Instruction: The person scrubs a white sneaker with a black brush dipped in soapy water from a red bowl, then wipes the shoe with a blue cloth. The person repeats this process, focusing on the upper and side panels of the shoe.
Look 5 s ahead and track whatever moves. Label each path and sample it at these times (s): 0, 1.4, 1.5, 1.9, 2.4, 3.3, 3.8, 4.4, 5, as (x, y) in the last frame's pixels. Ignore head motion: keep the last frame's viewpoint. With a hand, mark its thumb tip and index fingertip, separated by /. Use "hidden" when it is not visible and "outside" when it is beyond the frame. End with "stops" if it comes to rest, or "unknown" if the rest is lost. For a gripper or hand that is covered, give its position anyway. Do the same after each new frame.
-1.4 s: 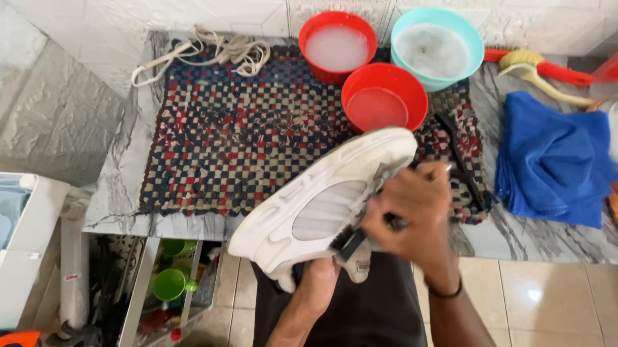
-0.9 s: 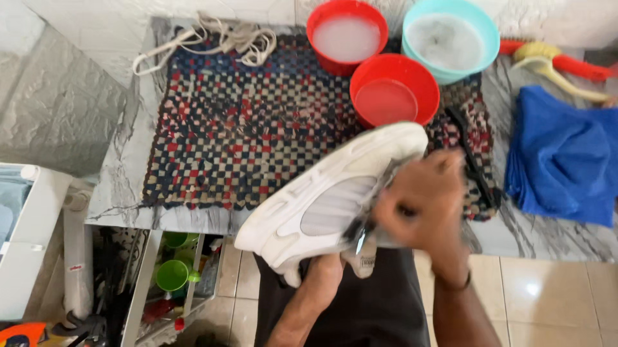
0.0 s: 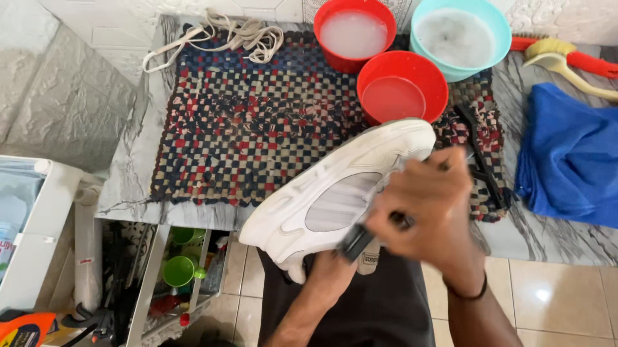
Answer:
black brush: (384, 218) (416, 197) (415, 205) (410, 212) (407, 210) (403, 217) (412, 197) (434, 177) (397, 224)
right hand: (400, 187)/(399, 211) (419, 180)/(423, 207) (407, 186)/(419, 217) (418, 184)/(417, 205) (407, 181)/(428, 216) (417, 183)/(424, 213) (418, 172)/(426, 205) (424, 175)/(425, 198) (404, 194)/(411, 223)

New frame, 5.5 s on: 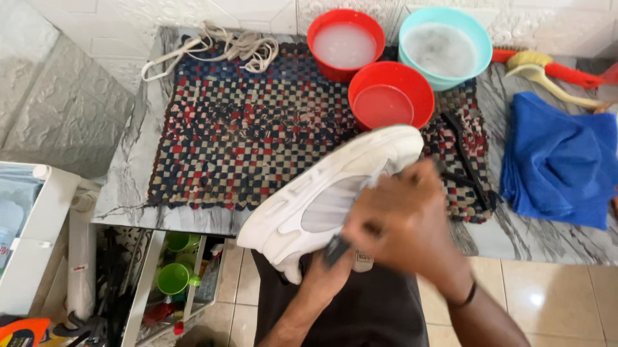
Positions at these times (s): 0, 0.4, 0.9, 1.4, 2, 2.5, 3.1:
black brush: (367, 227) (387, 203) (377, 226) (384, 218) (404, 195) (413, 193) (408, 188)
left hand: (360, 244)/(353, 217) (348, 241)/(351, 231) (350, 245)/(354, 230) (346, 251)/(349, 235) (349, 242)/(352, 229) (349, 243)/(349, 222) (352, 244)/(348, 219)
right hand: (370, 201)/(381, 230) (386, 186)/(388, 207) (390, 196)/(396, 216) (385, 201)/(388, 224) (389, 193)/(395, 219) (413, 180)/(411, 201) (410, 184)/(405, 203)

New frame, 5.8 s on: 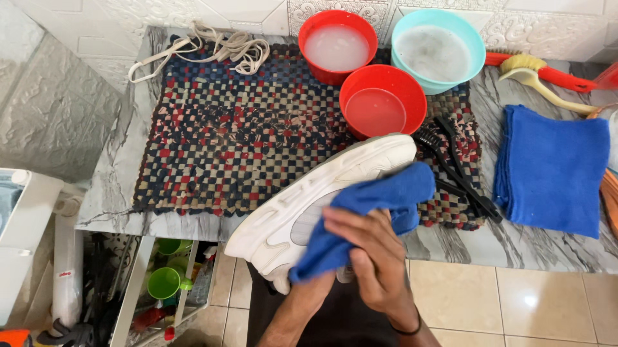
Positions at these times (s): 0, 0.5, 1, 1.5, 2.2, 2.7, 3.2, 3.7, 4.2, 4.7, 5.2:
white sneaker: (311, 207) (316, 206) (312, 212) (307, 212) (307, 217) (312, 215) (314, 209) (286, 218) (287, 222) (286, 227) (271, 209)
black brush: (447, 186) (447, 186) (447, 186) (447, 186) (447, 186) (447, 186) (447, 186) (447, 186) (447, 186) (447, 186) (411, 185)
blue cloth: (367, 212) (388, 183) (385, 177) (323, 205) (322, 205) (481, 193) (514, 176) (546, 160) stops
left hand: (345, 234)/(344, 210) (345, 232)/(336, 201) (346, 241)/(340, 255) (344, 242)/(337, 226) (353, 248)/(349, 230) (345, 240)/(342, 278) (323, 245)/(333, 224) (308, 249)/(308, 226) (297, 244)/(297, 218) (318, 287)/(308, 226) (250, 223)/(288, 188)
right hand: (353, 259)/(327, 234) (358, 214)/(365, 173) (351, 205)/(351, 196) (300, 256)/(303, 259) (306, 249)/(287, 252) (529, 223)/(575, 200) unknown

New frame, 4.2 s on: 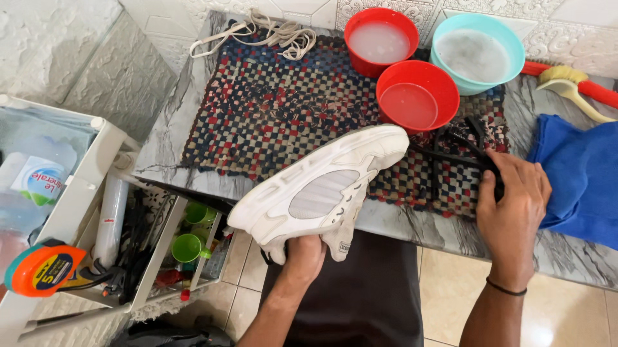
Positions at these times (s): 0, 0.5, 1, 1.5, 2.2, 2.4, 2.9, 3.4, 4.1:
white sneaker: (317, 191) (317, 191) (308, 170) (307, 181) (303, 182) (303, 182) (307, 176) (297, 162) (285, 158)
black brush: (478, 152) (478, 152) (478, 152) (478, 152) (478, 152) (478, 152) (478, 152) (478, 152) (462, 229)
black brush: (446, 157) (446, 157) (439, 156) (504, 133) (513, 8) (523, 10) (536, 36) (531, 121) (518, 123)
left hand: (324, 212)/(325, 189) (340, 247)/(336, 195) (290, 178)/(324, 156) (291, 192)/(305, 173) (285, 201)/(300, 176) (284, 201)/(294, 174) (325, 185)/(330, 164) (275, 170)/(309, 158) (276, 162)/(311, 147)
right hand: (493, 180)/(491, 157) (469, 191)/(472, 180) (458, 188)/(444, 167) (542, 175)/(532, 151) (537, 24)/(524, 21) (545, 28)/(536, 23) (560, 62)/(557, 49) (493, 167)/(495, 141) (511, 126)/(504, 118)

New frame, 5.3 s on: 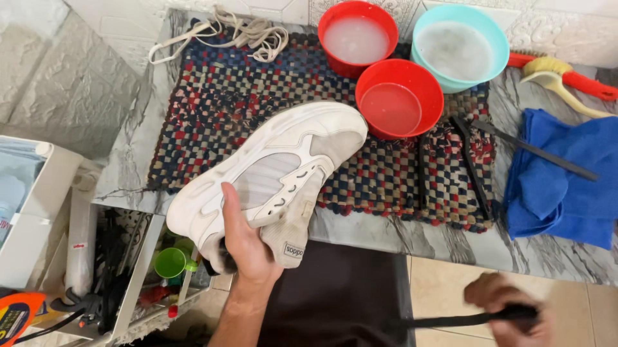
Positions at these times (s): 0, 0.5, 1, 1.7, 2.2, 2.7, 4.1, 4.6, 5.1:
white sneaker: (268, 183) (259, 177) (259, 183) (258, 181) (258, 178) (257, 181) (250, 185) (255, 200) (257, 199)
black brush: (468, 319) (569, 16) (485, 52) (524, 21) (446, 10) (404, 22) (467, 94) (460, 102) (368, 156)
left hand: (223, 192)/(273, 153) (290, 201)/(287, 169) (313, 202)/(296, 165) (318, 184)/(299, 145) (309, 167)/(299, 144) (312, 172)/(298, 140) (287, 166)/(284, 137) (293, 191)/(298, 185) (292, 185)/(301, 176)
right hand: (494, 328)/(489, 313) (562, 27)/outside (485, 53)/(477, 54) (531, 18)/(540, 13) (459, 17)/(469, 7) (405, 30)/(411, 22) (475, 114)/(472, 87) (478, 125)/(470, 105) (341, 142)/(361, 162)

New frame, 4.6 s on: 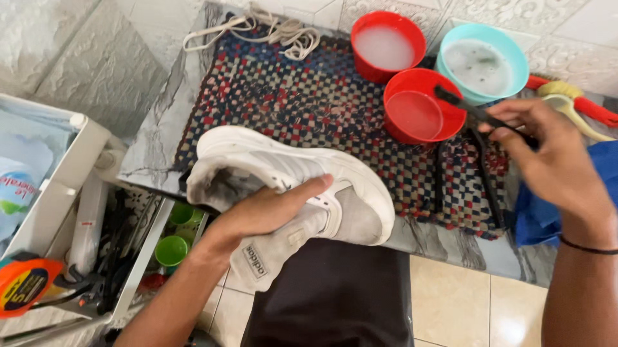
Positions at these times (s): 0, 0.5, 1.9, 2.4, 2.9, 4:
black brush: (483, 116) (395, 156) (375, 144) (370, 184) (370, 171) (366, 172)
right hand: (501, 136)/(495, 118) (378, 139)/(396, 160) (361, 147)/(368, 171) (358, 164)/(375, 186) (361, 149)/(364, 174) (345, 152)/(360, 166)

